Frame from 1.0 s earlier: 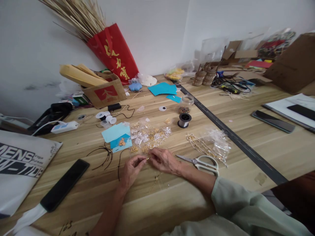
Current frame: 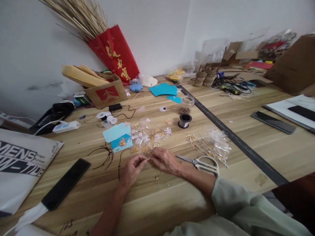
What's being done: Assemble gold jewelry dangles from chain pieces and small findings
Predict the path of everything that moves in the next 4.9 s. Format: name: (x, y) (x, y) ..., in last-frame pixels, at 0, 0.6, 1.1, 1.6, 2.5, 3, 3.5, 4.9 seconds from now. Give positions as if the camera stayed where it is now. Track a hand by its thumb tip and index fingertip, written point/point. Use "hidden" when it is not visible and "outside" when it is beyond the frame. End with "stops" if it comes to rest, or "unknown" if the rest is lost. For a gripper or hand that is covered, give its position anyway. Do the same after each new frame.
white-handled scissors: (198, 164) (198, 164) (198, 164) (198, 164) (198, 164) (198, 164) (198, 164) (177, 175)
left hand: (147, 161)/(146, 162) (147, 161)/(148, 161) (148, 161)/(148, 162) (148, 161)/(147, 162) (146, 163)/(147, 158) (147, 163)/(145, 164) (143, 161)/(142, 161) (143, 160)/(141, 158)
right hand: (152, 158)/(152, 160) (152, 158)/(152, 160) (151, 161)/(152, 163) (152, 161)/(153, 162) (147, 162)/(149, 163) (147, 162)/(148, 163) (171, 155)/(168, 153) (180, 191)/(168, 172)

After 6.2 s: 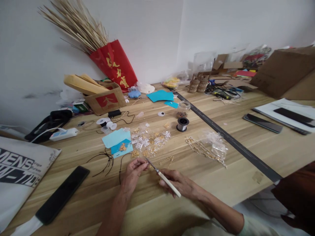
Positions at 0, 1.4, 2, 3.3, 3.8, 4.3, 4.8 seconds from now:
white-handled scissors: (162, 176) (159, 172) (160, 172) (193, 161) (196, 168) stops
thin gold beaded chain: (157, 172) (153, 172) (153, 173) (160, 179) (160, 180) (160, 179) (162, 177)
left hand: (149, 165)/(146, 164) (150, 166)/(148, 165) (150, 167)/(149, 165) (142, 168)/(141, 169) (141, 167)/(141, 168) (146, 170)/(146, 172) (151, 179)/(152, 180)
right hand: (159, 183)/(163, 185) (163, 180)/(159, 171) (163, 180)/(160, 173) (193, 160)/(192, 160) (168, 156)/(168, 158) (175, 149)/(174, 149) (176, 147)/(176, 148)

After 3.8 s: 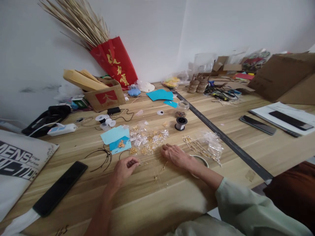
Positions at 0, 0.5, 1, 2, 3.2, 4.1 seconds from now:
left hand: (139, 163)/(138, 164) (144, 166)/(144, 168) (148, 175)/(149, 176) (148, 185)/(151, 187) (151, 175)/(152, 177) (148, 179)/(149, 184)
right hand: (166, 154)/(165, 156) (173, 147)/(172, 147) (173, 145)/(174, 146) (173, 145)/(174, 147) (195, 165)/(197, 162) (166, 168)/(163, 169)

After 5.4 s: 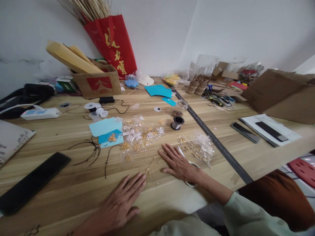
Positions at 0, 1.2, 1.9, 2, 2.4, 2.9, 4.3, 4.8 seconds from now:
thin gold beaded chain: (150, 169) (153, 167) (157, 158) (157, 158) (158, 155) (156, 157) (149, 171) (149, 171)
left hand: (139, 208)/(148, 184) (137, 184)/(138, 187) (140, 184)/(140, 189) (138, 183)/(139, 187) (129, 159)/(130, 163) (137, 153)/(141, 149) (135, 151)/(137, 143) (135, 150)/(137, 143)
right hand: (163, 171)/(159, 152) (149, 178)/(150, 176) (146, 184)/(145, 184) (146, 185)/(147, 184) (148, 176)/(149, 177) (148, 172)/(151, 175) (148, 154)/(142, 151) (145, 155)/(141, 151)

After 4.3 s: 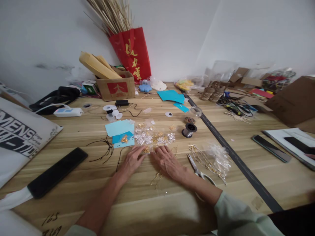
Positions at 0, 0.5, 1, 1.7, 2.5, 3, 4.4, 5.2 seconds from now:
left hand: (145, 154)/(148, 147) (145, 153)/(148, 147) (138, 154)/(145, 148) (142, 154)/(146, 151) (141, 152)/(143, 151) (142, 152)/(143, 155) (144, 152)/(147, 153) (145, 153)/(144, 158)
right hand: (158, 159)/(152, 156) (154, 160)/(151, 155) (155, 159)/(153, 151) (156, 151)/(154, 150) (154, 147)/(154, 147) stops

